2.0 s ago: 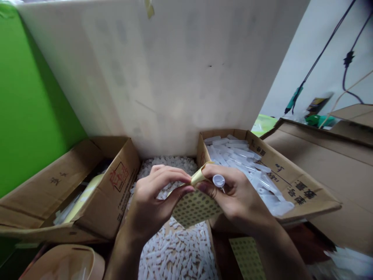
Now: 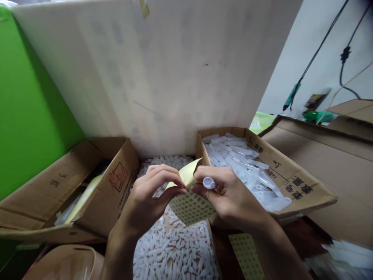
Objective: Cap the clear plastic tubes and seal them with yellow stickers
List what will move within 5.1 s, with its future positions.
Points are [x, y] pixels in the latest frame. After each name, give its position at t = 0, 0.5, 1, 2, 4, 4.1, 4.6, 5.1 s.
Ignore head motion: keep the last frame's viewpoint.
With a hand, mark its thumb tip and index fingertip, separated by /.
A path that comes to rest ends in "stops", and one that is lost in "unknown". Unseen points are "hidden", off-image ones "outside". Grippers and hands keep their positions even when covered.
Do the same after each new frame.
yellow sticker sheet: [191, 204] [190, 206] [191, 211] [191, 204] [177, 236] stops
clear plastic tube: [209, 184] [207, 187] [210, 185] [199, 188] hidden hidden hidden hidden
left hand: [186, 188]/[183, 187] [179, 187]/[180, 194] [174, 187]/[177, 194] [190, 184]/[189, 191] [149, 178]/[150, 180] [157, 189]/[156, 190] [174, 200]/[179, 200] [176, 182]/[181, 183]
right hand: [200, 190]/[199, 197] [199, 194]/[194, 200] [188, 190]/[192, 198] [189, 185]/[192, 197] [141, 188]/[137, 185] [205, 159]/[204, 159] [232, 181]/[232, 180] [221, 150]/[227, 152]

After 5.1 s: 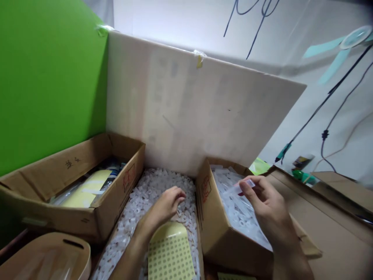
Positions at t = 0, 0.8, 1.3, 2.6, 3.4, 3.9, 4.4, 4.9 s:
yellow sticker sheet: [170, 254] [170, 254] [170, 254] [177, 231] [211, 210] [217, 210] [216, 209] [212, 211]
clear plastic tube: [242, 187] [221, 185] [227, 193] [247, 188] [239, 201] [241, 204] [238, 207] [231, 210]
left hand: [181, 197]/[185, 200] [201, 187]/[203, 182] [202, 192]/[204, 185] [175, 218]/[179, 209] [203, 195]/[203, 184] [206, 195]/[208, 192] [207, 195]/[208, 194] [201, 196]/[205, 199]
right hand: [239, 179]/[240, 182] [230, 180]/[229, 183] [219, 189]/[220, 190] [235, 183]/[231, 190] [216, 192]/[212, 204] [214, 195]/[210, 193] [214, 194]/[213, 197] [216, 200]/[209, 201]

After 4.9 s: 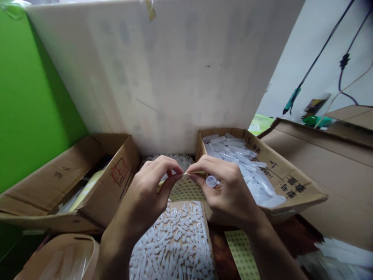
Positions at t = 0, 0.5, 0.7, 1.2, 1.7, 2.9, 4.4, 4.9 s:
yellow sticker sheet: [186, 189] [187, 196] [189, 195] [183, 190] [183, 191] [184, 197] [174, 247] [174, 247]
clear plastic tube: [212, 182] [213, 179] [209, 181] [203, 183] [202, 183] [210, 180] hidden hidden
left hand: [177, 175]/[181, 178] [174, 174]/[179, 180] [182, 178]/[187, 185] [193, 180]/[196, 189] [197, 178]/[198, 189] [184, 188]/[184, 180] [180, 191]/[182, 193] [186, 170]/[194, 162]
right hand: [197, 175]/[187, 179] [189, 174]/[186, 178] [192, 175]/[187, 180] [194, 181]/[188, 184] [194, 181]/[194, 187] [185, 178]/[181, 178] unknown

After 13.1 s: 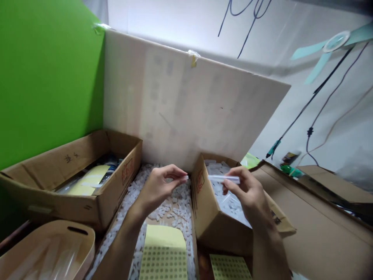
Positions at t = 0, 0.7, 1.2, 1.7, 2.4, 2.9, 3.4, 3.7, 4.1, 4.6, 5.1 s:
yellow sticker sheet: [164, 255] [164, 255] [164, 255] [164, 255] [164, 255] [164, 255] [164, 255] [164, 255] [164, 255] [164, 255] [182, 220]
clear plastic tube: [225, 179] [219, 186] [215, 184] [217, 184] [218, 182] [225, 188] [228, 188] [227, 187] [226, 188] [238, 181] [240, 178]
small white nozzle tip: [186, 177] [202, 181] [199, 179] [200, 181] [203, 178] hidden hidden hidden hidden hidden hidden
small clear cap: hidden hidden hidden hidden [194, 175] [206, 186] [206, 184] [206, 185] [206, 185] [219, 176] hidden
left hand: [187, 180]/[187, 179] [193, 179]/[200, 179] [181, 194]/[184, 193] [172, 202]/[174, 200] [197, 171]/[188, 175] [207, 191]/[206, 184] [214, 191]/[209, 185] [212, 187]/[208, 189] [210, 185]/[207, 196] [192, 223]/[189, 203] [180, 211]/[180, 212]
right hand: [222, 178]/[224, 178] [208, 183]/[212, 187] [205, 183]/[207, 185] [208, 185]/[209, 183] [211, 183]/[211, 182] [219, 183]/[215, 189] [220, 184]/[215, 185] [218, 183]/[215, 186] [218, 185]/[216, 187] [225, 174]/[225, 176] [229, 174]/[226, 182]

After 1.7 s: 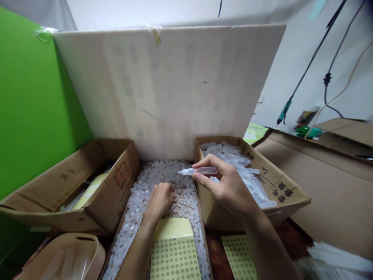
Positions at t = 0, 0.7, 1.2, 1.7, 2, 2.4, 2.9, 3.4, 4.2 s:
yellow sticker sheet: [174, 251] [174, 251] [174, 251] [174, 251] [174, 251] [174, 251] [174, 251] [181, 212] [189, 184]
clear plastic tube: [203, 171] [201, 169] [208, 175] [211, 174] [210, 173] [209, 174] [222, 163] [225, 159] [224, 168]
small clear cap: hidden [176, 166] [186, 177] [185, 175] [188, 175] [188, 175] [201, 162] hidden hidden
left hand: [174, 194]/[176, 192] [178, 162]/[173, 168] [189, 182]/[184, 175] [195, 181]/[189, 175] [193, 176]/[191, 179] [191, 175]/[191, 186] [190, 213]/[186, 194] [179, 203]/[181, 204] [182, 179]/[180, 180]
right hand: [193, 174]/[194, 171] [194, 171]/[192, 171] [197, 171]/[199, 177] [198, 172]/[198, 173] [197, 171]/[199, 174] [196, 173]/[199, 176] [205, 159]/[209, 161] [211, 157]/[212, 167] [199, 169]/[205, 175]

